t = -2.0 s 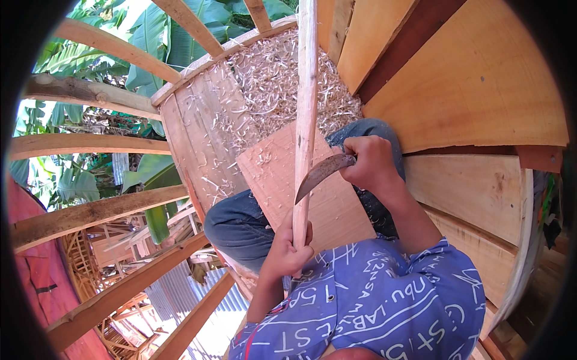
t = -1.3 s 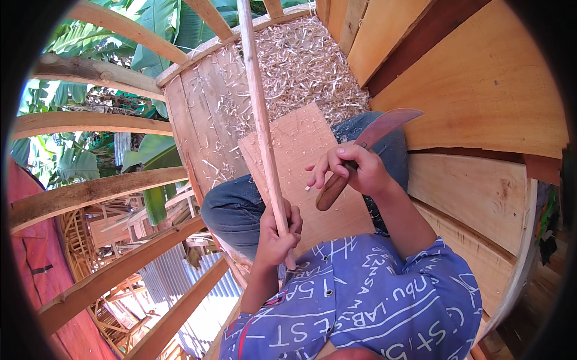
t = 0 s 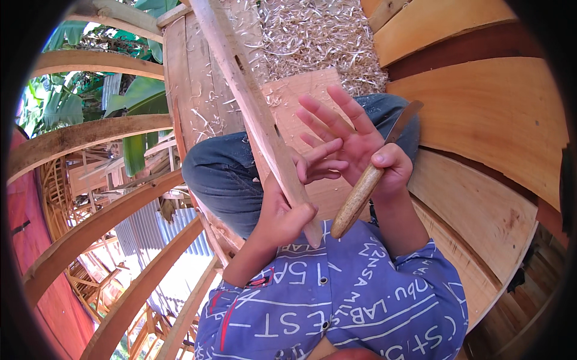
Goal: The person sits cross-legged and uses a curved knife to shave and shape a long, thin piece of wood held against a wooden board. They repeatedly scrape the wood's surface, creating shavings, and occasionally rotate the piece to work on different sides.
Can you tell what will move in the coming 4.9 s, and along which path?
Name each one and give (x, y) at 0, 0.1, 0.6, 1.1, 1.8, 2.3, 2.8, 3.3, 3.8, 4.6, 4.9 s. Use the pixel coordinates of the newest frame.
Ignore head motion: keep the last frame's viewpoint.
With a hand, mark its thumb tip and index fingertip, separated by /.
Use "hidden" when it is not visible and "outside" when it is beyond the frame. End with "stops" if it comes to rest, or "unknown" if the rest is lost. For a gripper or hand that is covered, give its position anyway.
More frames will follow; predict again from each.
long thin wooden stick: (252, 103) (260, 97) (236, 106) (276, 105) (256, 107) (307, 107) (240, 97) (232, 98) (266, 88) (337, 97) (315, 84)
curved knife with wooden handle: (383, 155) (383, 155) (383, 157) (385, 158) (385, 159) (389, 156) (356, 157) (352, 164) (381, 140) (402, 98) (348, 155)
left hand: (312, 205)/(305, 176) (305, 204)/(301, 175) (301, 202)/(291, 171) (322, 207)/(308, 178) (305, 206)/(298, 176) (315, 209)/(318, 183) (278, 185)/(273, 160) (262, 188)/(255, 167) (283, 188)/(279, 165) (325, 201)/(310, 185) (318, 185)/(297, 165)

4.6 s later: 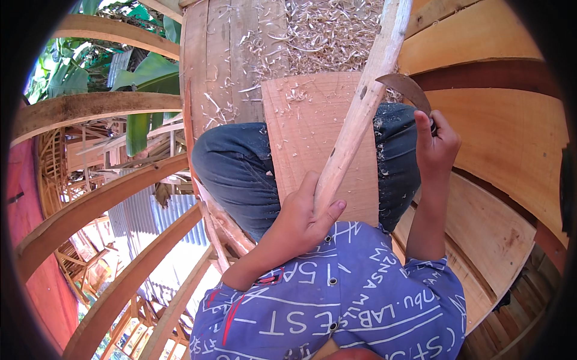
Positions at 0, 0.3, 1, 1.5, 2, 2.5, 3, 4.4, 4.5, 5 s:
long thin wooden stick: (365, 101) (346, 85) (359, 92) (367, 103) (372, 102) (392, 125) (363, 101) (382, 121) (358, 109) (340, 98)
curved knife with wooden handle: (426, 112) (369, 160) (379, 154) (410, 132) (398, 153) (440, 122) (393, 147) (437, 113) (410, 126) (362, 150)
left hand: (342, 203)/(327, 185) (337, 186)/(317, 164) (339, 190)/(316, 168) (343, 203)/(321, 181) (344, 200)/(322, 181) (345, 213)/(327, 194) (336, 200)/(315, 182) (334, 223)/(319, 204) (327, 211)/(313, 195) (318, 190)/(308, 171)
right hand: (407, 116)/(423, 130) (358, 162)/(384, 161) (360, 163)/(386, 160) (398, 128)/(418, 143) (381, 158)/(404, 159) (426, 121)/(433, 141) (372, 152)/(399, 157) (424, 112)/(432, 136) (402, 125)/(414, 145) (341, 158)/(372, 157)

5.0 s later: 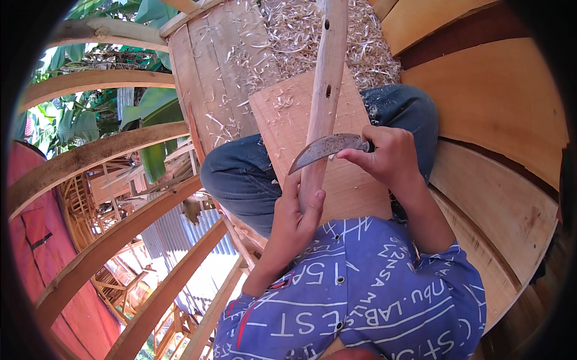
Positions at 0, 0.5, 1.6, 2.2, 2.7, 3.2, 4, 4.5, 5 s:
long thin wooden stick: (325, 94) (354, 106) (354, 102) (353, 102) (360, 92) (321, 100) (358, 104) (325, 92) (337, 103)
curved knife with wooden handle: (359, 143) (405, 99) (383, 118) (377, 124) (400, 95) (374, 97) (391, 82) (348, 138) (368, 85)
left hand: (320, 192)/(310, 174) (331, 205)/(322, 196) (334, 202)/(330, 191) (333, 201)/(326, 189) (348, 203)/(339, 185) (322, 213)/(313, 194) (336, 224)/(328, 206) (320, 210)/(317, 194) (327, 217)/(323, 202)
right hand: (337, 156)/(372, 148) (393, 102)/(407, 118) (381, 114)/(389, 120) (371, 124)/(378, 127) (391, 96)/(392, 96) (366, 103)/(375, 105) (380, 86)/(384, 89) (352, 134)/(355, 133) (366, 93)/(370, 94)

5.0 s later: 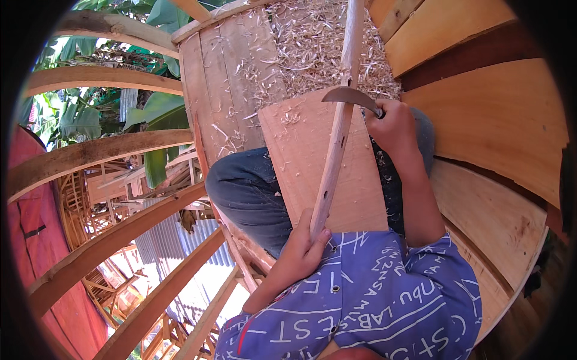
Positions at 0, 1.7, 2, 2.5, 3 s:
long thin wooden stick: (342, 121) (319, 145) (324, 141) (326, 139) (319, 139)
curved knife with wooden handle: (371, 105) (353, 150) (362, 145) (364, 141) (347, 167)
left hand: (328, 230)/(324, 215) (284, 228)/(280, 226) (285, 226)/(281, 225) stops
right hand: (369, 113)/(373, 114) (354, 173)/(348, 167) (360, 167)/(353, 164) (363, 158)/(357, 154) (355, 179)/(347, 173)

